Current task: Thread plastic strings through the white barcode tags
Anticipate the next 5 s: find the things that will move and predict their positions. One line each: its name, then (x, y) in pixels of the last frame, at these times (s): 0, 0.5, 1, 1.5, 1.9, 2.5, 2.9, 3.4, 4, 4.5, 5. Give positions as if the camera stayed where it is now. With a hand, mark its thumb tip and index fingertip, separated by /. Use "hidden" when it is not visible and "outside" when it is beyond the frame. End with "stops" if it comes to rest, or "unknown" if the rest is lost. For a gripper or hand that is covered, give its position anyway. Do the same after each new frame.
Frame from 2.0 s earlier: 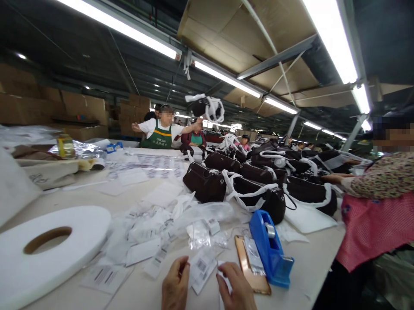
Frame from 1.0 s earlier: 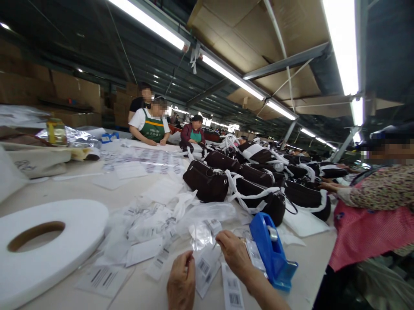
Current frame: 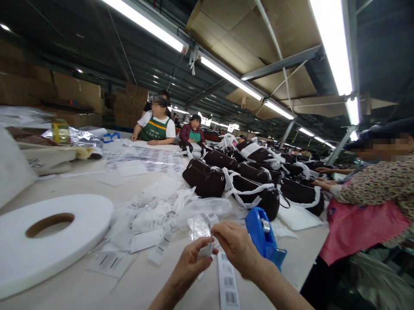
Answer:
white barcode tag with string: (206, 255) (208, 269) (210, 279) (213, 288) (220, 297) (225, 298) (227, 293) (213, 272) (219, 272) (219, 273) (217, 269)
left hand: (214, 258)/(214, 242) (219, 262)/(223, 261) (222, 272)/(226, 273) (228, 280)/(231, 286) (223, 280)/(237, 297) (230, 300)/(232, 304) (227, 298)/(226, 296) (216, 262)/(212, 266) (217, 265)/(215, 271) (216, 269)/(213, 276) (216, 264)/(213, 272)
right hand: (217, 233)/(212, 238) (226, 232)/(220, 236) (220, 258)/(219, 259) (223, 263)/(222, 271) (229, 273)/(227, 276) (234, 275)/(232, 280) (232, 267)/(230, 272) (222, 259)/(221, 271) (223, 259)/(224, 270) (224, 261)/(225, 273) (223, 260)/(220, 268)

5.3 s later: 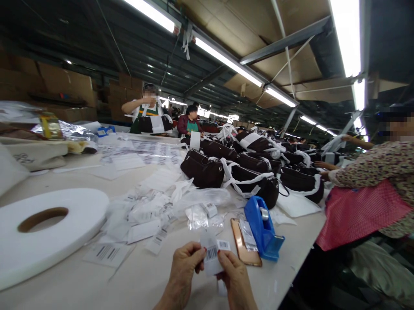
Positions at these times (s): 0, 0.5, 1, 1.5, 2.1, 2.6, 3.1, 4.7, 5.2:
white barcode tag with string: (211, 252) (204, 255) (185, 261) (172, 245) (173, 243) (170, 243) (173, 247) hidden (180, 247)
small clear plastic sleeve: hidden hidden hidden (195, 218) (196, 218) (195, 220) (193, 226) (193, 230) (192, 235)
left hand: (208, 250)/(207, 256) (211, 255)/(211, 259) (192, 254)/(187, 262) (179, 241)/(180, 241) (178, 239)/(180, 237) (176, 239)/(181, 232) (179, 242)/(180, 236) unknown
right hand: (219, 252)/(214, 256) (210, 270)/(210, 271) (198, 260)/(196, 267) (197, 215)/(199, 217) (201, 214)/(203, 220) (202, 232)/(198, 240) (191, 248)/(188, 255) (192, 230)/(196, 233) (191, 239)/(196, 242)

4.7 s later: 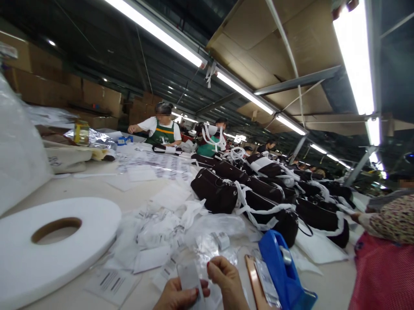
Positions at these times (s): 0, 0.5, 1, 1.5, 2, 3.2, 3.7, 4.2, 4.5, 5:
white barcode tag with string: hidden (193, 290) (194, 290) (194, 292) (194, 295) (205, 278) (208, 284) (202, 278) stops
small clear plastic sleeve: (208, 267) (208, 276) (208, 276) (208, 284) (208, 291) hidden hidden outside outside outside
right hand: (208, 268)/(210, 271) (208, 281)/(211, 286) (207, 283)/(213, 293) (210, 290)/(211, 304) (211, 295)/(211, 297) unknown

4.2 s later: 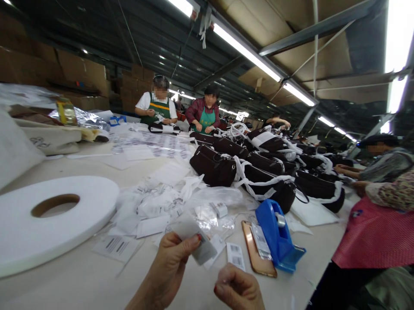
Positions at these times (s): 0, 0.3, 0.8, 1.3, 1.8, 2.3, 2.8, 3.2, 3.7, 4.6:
white barcode tag with string: (195, 240) (193, 238) (195, 239) (201, 239) (201, 243) (202, 246) (204, 247) (203, 244) (203, 246) (196, 239)
small clear plastic sleeve: (223, 277) (226, 275) (228, 273) (219, 281) (218, 283) (221, 282) (224, 282) (221, 287) (219, 291) (219, 291)
left hand: (203, 238)/(203, 235) (201, 236)/(199, 231) (200, 233)/(199, 228) (203, 241)/(202, 237) (207, 243)/(206, 240) (210, 247)/(211, 242) (212, 245)/(214, 245) (208, 240)/(207, 239) (207, 240)/(205, 237) (202, 233)/(201, 231)
right hand: (218, 290)/(222, 292) (224, 273)/(227, 277) (229, 263)/(234, 266) (211, 289)/(219, 294) (212, 292)/(219, 294) (217, 289)/(224, 289) (219, 286)/(226, 288) (223, 288)/(226, 287) (222, 293)/(225, 293) (217, 281)/(218, 289)

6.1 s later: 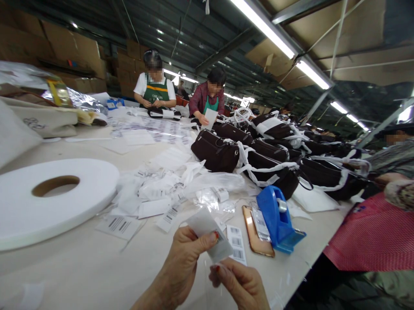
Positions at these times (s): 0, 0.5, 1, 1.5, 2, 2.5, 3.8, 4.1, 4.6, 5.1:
small clear plastic sleeve: (218, 275) (221, 271) (221, 271) (224, 276) (226, 284) (227, 283) (227, 287) (227, 287) (228, 288) (227, 283)
left hand: (220, 235)/(219, 239) (222, 236)/(224, 248) (218, 233)/(219, 244) (227, 244)/(226, 249) (232, 254)/(230, 261) (223, 252)/(219, 247) (224, 254)/(223, 248) (224, 253)/(223, 248) (220, 253)/(221, 241) (219, 250)/(219, 238)
right hand: (220, 267)/(212, 284) (224, 259)/(215, 273) (223, 254)/(219, 271) (227, 250)/(228, 274) (229, 252)/(225, 273) (230, 259)/(230, 281) (230, 275)/(229, 284) (230, 276)/(230, 284) (229, 275)/(230, 286) (227, 276)/(227, 286)

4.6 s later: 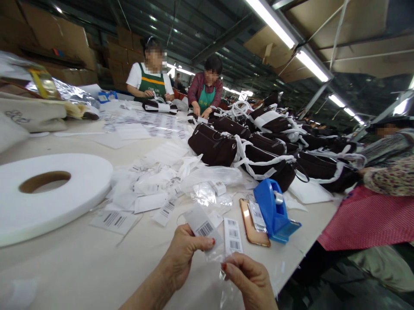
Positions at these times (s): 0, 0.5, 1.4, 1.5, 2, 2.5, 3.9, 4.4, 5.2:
white barcode tag with string: (203, 226) (202, 226) (204, 228) (204, 228) (206, 231) (208, 234) (209, 245) (210, 250) (214, 258)
small clear plastic sleeve: (224, 277) (224, 273) (223, 271) (224, 271) (224, 272) (223, 273) (217, 269) (214, 270) (218, 274)
left hand: (217, 245)/(218, 233) (215, 241)/(215, 231) (217, 244)/(218, 237) (217, 244)/(217, 237) (219, 246)/(220, 241) (220, 253)/(224, 246) (214, 229)/(212, 236) (216, 236)/(215, 238) (218, 234)/(217, 243)
right hand: (225, 266)/(226, 275) (223, 266)/(223, 276) (225, 261)/(225, 271) (225, 259)/(226, 271) (224, 258)/(224, 268) (221, 253)/(218, 258) (218, 251)/(214, 256) (217, 254)/(214, 255) (219, 251)/(215, 251)

